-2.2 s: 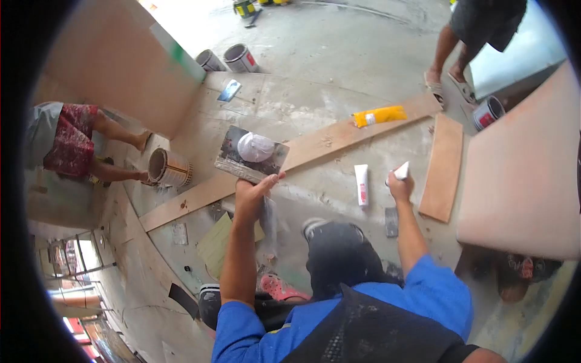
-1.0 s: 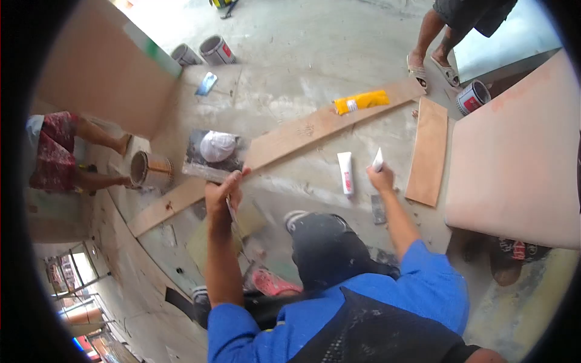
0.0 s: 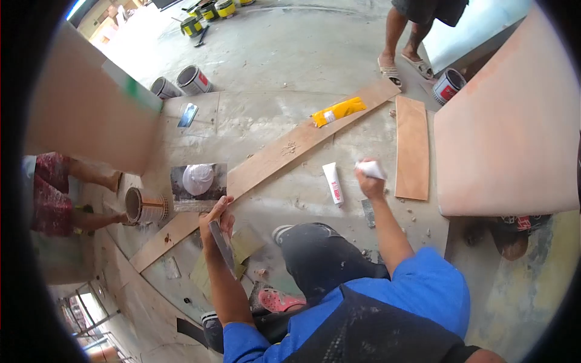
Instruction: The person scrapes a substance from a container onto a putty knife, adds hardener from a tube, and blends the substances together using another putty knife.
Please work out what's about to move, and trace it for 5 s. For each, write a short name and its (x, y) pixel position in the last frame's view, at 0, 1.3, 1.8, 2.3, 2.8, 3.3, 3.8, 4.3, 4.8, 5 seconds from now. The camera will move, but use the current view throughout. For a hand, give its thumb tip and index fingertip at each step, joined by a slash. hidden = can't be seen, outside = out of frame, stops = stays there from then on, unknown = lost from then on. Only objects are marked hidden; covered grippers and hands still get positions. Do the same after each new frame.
wide putty knife with wooden grip: (199, 187) (192, 172) (165, 187) (150, 210) (153, 210) (154, 217) (154, 219) (176, 208) (203, 201) (203, 204)
narrower metal putty knife: (222, 245) (237, 218) (210, 224) (191, 230) (193, 228) (187, 234) (187, 235) (201, 241) (218, 246) (218, 248)
white hardener tube with red label: (370, 169) (278, 113) (203, 148) (177, 168) (182, 166) (173, 183) (172, 177) (185, 142) (187, 169) (188, 170)
black tube cap: hidden (254, 158) (187, 189) (174, 203) (177, 202) (169, 212) (173, 212) (202, 207) hidden hidden
left hand: (222, 198)/(228, 201) (223, 173)/(228, 174) (184, 184)/(191, 176) (167, 203)/(172, 193) (170, 202)/(177, 196) (161, 209)/(171, 213) (166, 212)/(175, 205) (191, 206)/(199, 214) (217, 217)/(223, 211) (218, 221)/(224, 212)
right hand: (357, 169)/(364, 162) (253, 132)/(265, 135) (185, 178)/(194, 174) (172, 203)/(166, 168) (175, 199)/(170, 162) (169, 207)/(165, 181) (173, 207)/(170, 196) (172, 175)/(175, 169) (183, 173)/(189, 165) (185, 172)/(191, 165)

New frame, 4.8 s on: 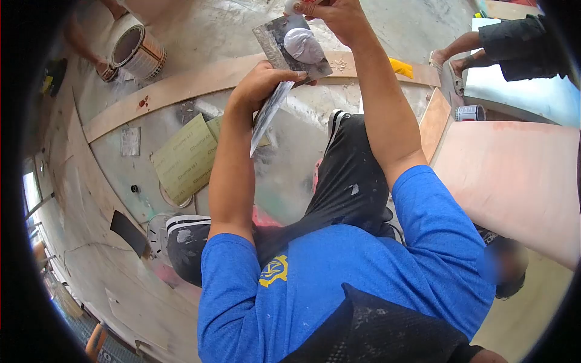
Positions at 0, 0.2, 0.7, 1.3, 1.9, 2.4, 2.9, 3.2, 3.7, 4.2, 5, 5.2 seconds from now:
wide putty knife with wooden grip: (291, 50) (291, 52) (290, 54) (291, 54) (293, 54) (293, 56) (292, 57) (279, 50) (285, 71) (293, 76) (213, 40) (193, 51)
narrower metal putty knife: (270, 113) (270, 115) (269, 119) (271, 121) (272, 123) (272, 126) (270, 128) (249, 120) (253, 128) (260, 129) (267, 89) (240, 98)
white hardener tube with red label: (301, 5) (298, 9) (295, 14) (295, 16) hidden hidden hidden hidden (399, 138) (392, 162) (316, 7) (290, 13)
left hand: (303, 76)/(305, 75) (303, 81)/(306, 77) (302, 85)/(304, 82) (301, 87)/(305, 80) (304, 91)/(304, 82) (303, 92)/(305, 83) (302, 92)/(305, 84) (282, 77)/(267, 88) (290, 92)/(288, 93) (295, 94)/(297, 98) (246, 39)/(272, 44) (222, 49)/(248, 60)
right hand: (296, 6)/(303, 5) (297, 7)/(303, 7) (293, 8)/(300, 6) (295, 3)/(300, 3) outside outside outside (386, 38)/(383, 35) (396, 145)/(396, 145) (378, 170)/(385, 166) (290, 54)/(288, 40) (266, 60)/(266, 46)

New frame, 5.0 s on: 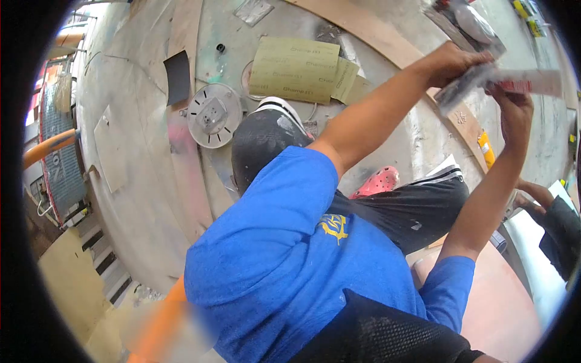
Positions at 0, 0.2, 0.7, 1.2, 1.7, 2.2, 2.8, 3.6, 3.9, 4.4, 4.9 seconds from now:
wide putty knife with wooden grip: (466, 27) (456, 18) (438, 4) outside (445, 18) (444, 8) (431, 6) outside outside outside outside
narrower metal putty knife: (464, 87) (451, 73) (436, 61) (431, 64) (437, 54) (427, 49) (420, 41) (417, 37) stops
white hardener tube with red label: (525, 83) (516, 72) (518, 77) (496, 73) (513, 53) (508, 67) (510, 66) (502, 67) (500, 68) (492, 76) (478, 76)
black tube cap: hidden hidden (473, 49) (473, 53) (473, 57) (465, 51) (456, 46) (444, 32) (442, 31) (447, 34) (444, 28)
left hand: (490, 54)/(488, 70) (480, 44)/(476, 62) (466, 26)/(463, 44) (459, 31)/(463, 36) (467, 33)/(469, 43) (462, 27)/(465, 35) (449, 23)/(454, 29) (438, 15)/(437, 21) (436, 16)/(434, 20) (439, 16)/(439, 22) (437, 12)/(438, 20)
right hand: (492, 87)/(494, 78) (483, 75)/(485, 67) (485, 68)/(490, 63) (470, 59)/(483, 59) (486, 66)/(507, 56) (478, 63)/(487, 53) (489, 71)/(504, 57) (512, 78)/(523, 70) (497, 78)/(524, 71) (507, 81)/(503, 88) (490, 79)/(485, 76)

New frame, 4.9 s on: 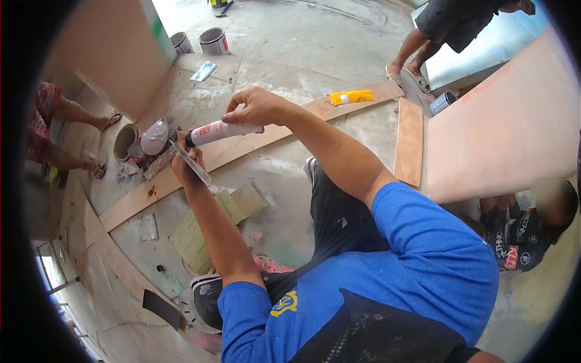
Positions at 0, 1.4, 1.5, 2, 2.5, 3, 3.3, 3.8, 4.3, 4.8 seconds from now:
wide putty knife with wooden grip: (154, 147) (175, 127) (173, 128) (178, 127) (182, 124) (162, 108) (125, 28) hidden hidden hidden
narrower metal putty knife: (192, 164) (215, 151) (206, 155) (206, 158) (206, 160) (166, 156) (66, 97) hidden hidden hidden
white hardener tube with red label: (223, 131) (264, 141) (279, 143) (298, 134) stops
black tube cap: (189, 139) (239, 144) (259, 148) (281, 149) stops
left hand: (179, 135)/(186, 135) (199, 124)/(205, 124) (198, 126)/(205, 127) (199, 125)/(203, 127) (202, 127)/(211, 131) (181, 113)/(192, 123) (136, 19)/(155, 32) unknown
right hand: (225, 123)/(230, 118) (265, 154)/(257, 143) (283, 151)/(276, 142) unknown

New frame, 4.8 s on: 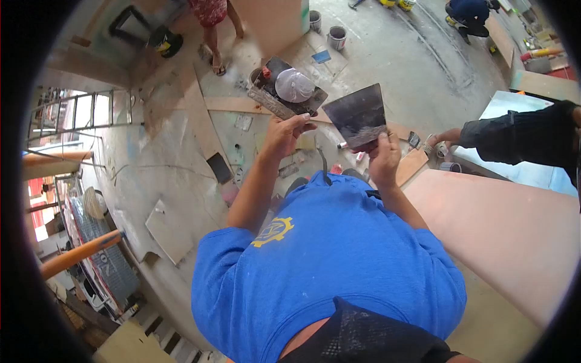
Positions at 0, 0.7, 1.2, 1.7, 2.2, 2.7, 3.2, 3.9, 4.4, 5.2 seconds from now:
wide putty knife with wooden grip: (286, 91) (263, 115) (275, 115) (278, 123) (293, 134) (283, 130) (256, 142) (227, 210) (253, 216) (207, 274)
narrower metal putty knife: (358, 117) (325, 122) (318, 127) (307, 126) (320, 106) (327, 119) (267, 129) (239, 143) (248, 185) (227, 222)
left hand: (305, 115)/(307, 103) (288, 143)/(285, 124) (301, 146)/(302, 135) (308, 150)/(308, 142) (311, 165)/(311, 151) (295, 162)/(299, 140) (268, 173)/(272, 146) (243, 229)/(230, 205) (268, 233)/(255, 216) (224, 277)/(209, 268)
right hand: (381, 135)/(372, 127) (339, 126)/(342, 111) (329, 129)/(333, 115) (319, 130)/(321, 120) (335, 112)/(334, 103) (334, 135)/(330, 122) (294, 141)/(268, 133) (265, 136)/(249, 148) (277, 179)/(269, 188) (243, 215)/(228, 230)

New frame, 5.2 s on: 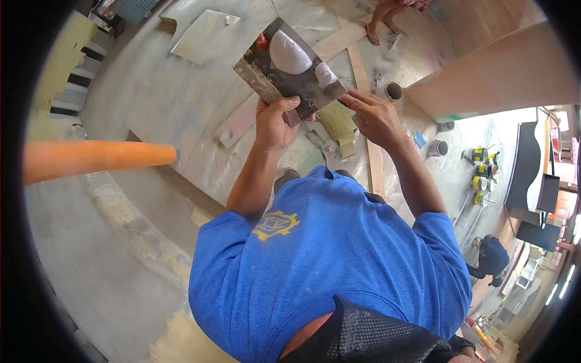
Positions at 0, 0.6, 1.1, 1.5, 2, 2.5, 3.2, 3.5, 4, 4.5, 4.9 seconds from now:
wide putty knife with wooden grip: (288, 72) (256, 81) (250, 85) (239, 59) (267, 29) (218, 70) (197, 53) (195, 23) outside outside outside
narrower metal putty knife: (350, 93) (326, 64) (288, 72) (319, 39) (310, 39) (292, 56) (214, 53) (205, 17) outside outside outside
left hand: (295, 98)/(296, 75) (271, 98)/(268, 84) (268, 100)/(261, 84) (250, 72)/(240, 58) (277, 44)/(269, 33) (233, 80)/(226, 71) (224, 65)/(215, 56) (217, 30)/(209, 21) outside outside outside
right hand: (360, 110)/(344, 95) (355, 76)/(330, 66) (308, 78)/(295, 78) (336, 51)/(321, 39) (322, 45)/(309, 37) (299, 49)/(297, 46) (218, 44)/(216, 40) (208, 9)/(208, 8) outside outside outside

